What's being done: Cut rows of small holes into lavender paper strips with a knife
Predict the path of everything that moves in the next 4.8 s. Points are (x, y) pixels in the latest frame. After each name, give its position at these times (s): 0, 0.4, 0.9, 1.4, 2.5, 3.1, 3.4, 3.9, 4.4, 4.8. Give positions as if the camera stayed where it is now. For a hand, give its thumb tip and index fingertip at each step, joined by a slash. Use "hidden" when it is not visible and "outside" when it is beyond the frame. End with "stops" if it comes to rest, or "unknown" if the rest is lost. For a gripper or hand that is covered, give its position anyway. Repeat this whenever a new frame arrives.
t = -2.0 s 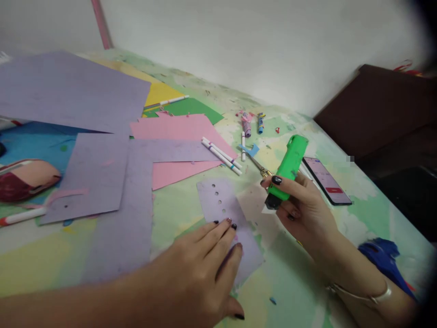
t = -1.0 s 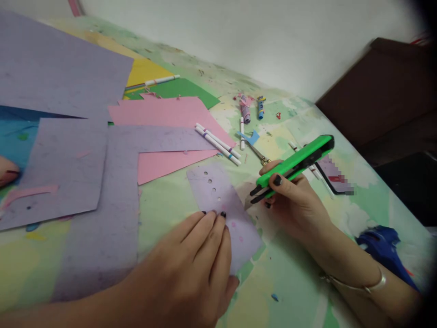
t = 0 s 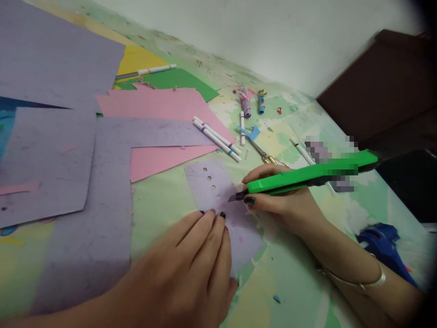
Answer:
green utility knife: (305, 177) (318, 188) (315, 192) (317, 200) (325, 203) (329, 212) (335, 208) (334, 216) (331, 210) (341, 221)
left hand: (233, 266)/(231, 235) (236, 264)/(232, 234) (234, 267)/(231, 237) (234, 273)/(232, 242) (222, 247)/(224, 206) (226, 248)/(225, 207) (230, 250)/(224, 206) (226, 247)/(225, 207) stops
right hand: (242, 200)/(246, 184) (236, 203)/(238, 195) (234, 202)/(237, 196) (233, 202)/(239, 200) (238, 204)/(233, 198) (236, 202)/(229, 199) (236, 204)/(233, 199) (237, 202)/(231, 200) (238, 204)/(233, 199) (238, 203)/(230, 204)

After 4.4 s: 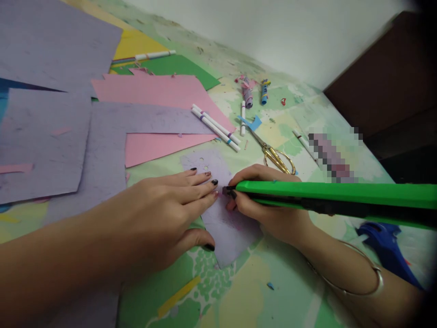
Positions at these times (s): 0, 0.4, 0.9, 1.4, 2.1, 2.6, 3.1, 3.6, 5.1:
green utility knife: (332, 198) (341, 208) (328, 184) (321, 180) (333, 194) (320, 177) (318, 174) (322, 182) (329, 189)
lavender paper strip with small holes: (222, 203) (221, 204) (220, 197) (219, 196) (220, 202) (221, 203) (221, 203) (222, 204) (216, 213)
left hand: (222, 231)/(221, 194) (222, 231)/(221, 193) (213, 217)/(220, 200) (210, 212)/(217, 197) (219, 230)/(218, 206) (213, 218)/(220, 199) (216, 221)/(221, 200) (216, 240)/(220, 214) (187, 239)/(223, 203)

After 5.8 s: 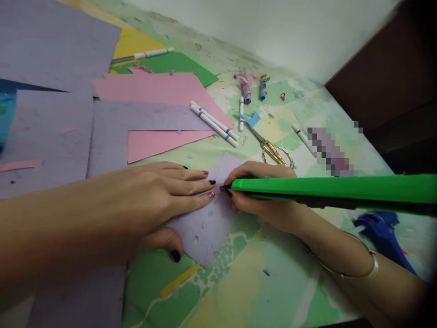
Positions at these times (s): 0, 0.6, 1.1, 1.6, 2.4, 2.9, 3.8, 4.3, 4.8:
green utility knife: (330, 190) (324, 177) (319, 174) (318, 174) (319, 171) (318, 170) (318, 175) (322, 172) (318, 171)
lavender paper strip with small holes: (214, 204) (219, 204) (219, 204) (219, 205) (226, 205) stops
left hand: (188, 240)/(219, 196) (218, 226)/(216, 197) (215, 228)/(216, 191) (206, 229)/(220, 196) (224, 229)/(223, 197) (221, 226)/(220, 195) (211, 226)/(222, 195) (225, 238)/(221, 201) (223, 232)/(221, 198)

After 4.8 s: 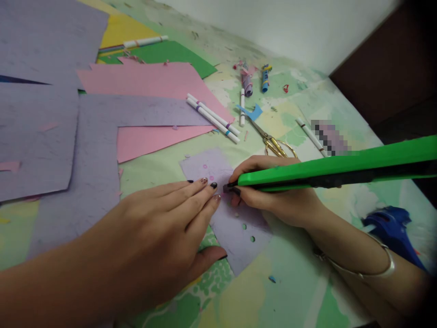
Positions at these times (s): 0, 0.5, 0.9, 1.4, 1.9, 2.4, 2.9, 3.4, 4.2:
green utility knife: (332, 169) (345, 183) (343, 176) (337, 173) (334, 174) (342, 172) (338, 169) (337, 169) (347, 179)
lavender paper strip with small holes: (227, 205) (226, 203) (228, 202) (229, 203) (230, 203) (230, 201) (229, 197) stops
left hand: (224, 238)/(222, 199) (230, 250)/(217, 218) (217, 219)/(225, 193) (220, 220)/(227, 192) (218, 219)/(227, 194) (225, 220)/(222, 193) (229, 213)/(228, 192) (226, 212)/(225, 193) (227, 210)/(225, 205)

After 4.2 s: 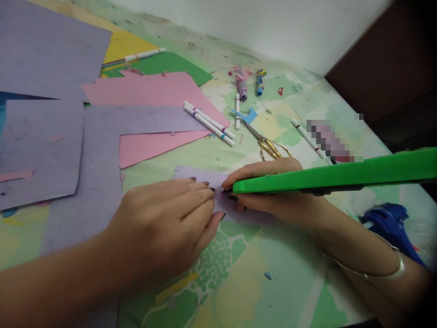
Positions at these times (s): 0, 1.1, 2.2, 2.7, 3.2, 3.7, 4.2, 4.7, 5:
green utility knife: (330, 177) (324, 165) (333, 175) (322, 174) (332, 199) (372, 174) (327, 201) (288, 216) (272, 243)
lavender paper strip with small holes: (223, 197) (221, 199) (221, 199) (220, 198) (220, 199) (228, 194) (228, 193) (218, 195) (210, 191)
left hand: (220, 209)/(219, 205) (215, 215)/(217, 190) (217, 215)/(218, 190) (215, 216)/(218, 191) (219, 216)/(219, 193) (216, 210)/(225, 155) (221, 219)/(212, 166) (204, 209)/(200, 179) (203, 201)/(212, 184)
right hand: (236, 196)/(225, 190) (236, 192)/(231, 187) (233, 189)/(234, 190) (233, 189)/(233, 188) (234, 190)/(231, 193) (267, 144)/(270, 138) (270, 142)/(271, 136) (229, 186)/(237, 160) (223, 199)/(234, 191)

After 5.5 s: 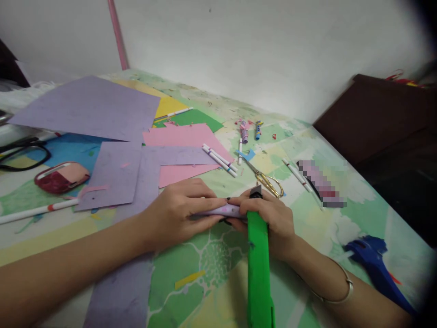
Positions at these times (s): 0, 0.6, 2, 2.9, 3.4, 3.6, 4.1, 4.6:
green utility knife: (259, 262) (262, 260) (305, 202) (283, 207) (280, 208) (282, 211) (284, 218) (288, 210)
lavender paper strip with small holes: (223, 210) (221, 212) hidden (212, 219) (211, 218) (211, 219) (215, 223) (215, 223)
left hand: (221, 212)/(231, 207) (221, 231)/(235, 203) unknown
right hand: (229, 217)/(236, 214) (232, 215)/(238, 216) (259, 181)/(250, 185) (228, 211)/(226, 210) (226, 212)/(225, 212) (228, 213)/(227, 213) (228, 214)/(229, 217) (234, 214)/(231, 214)

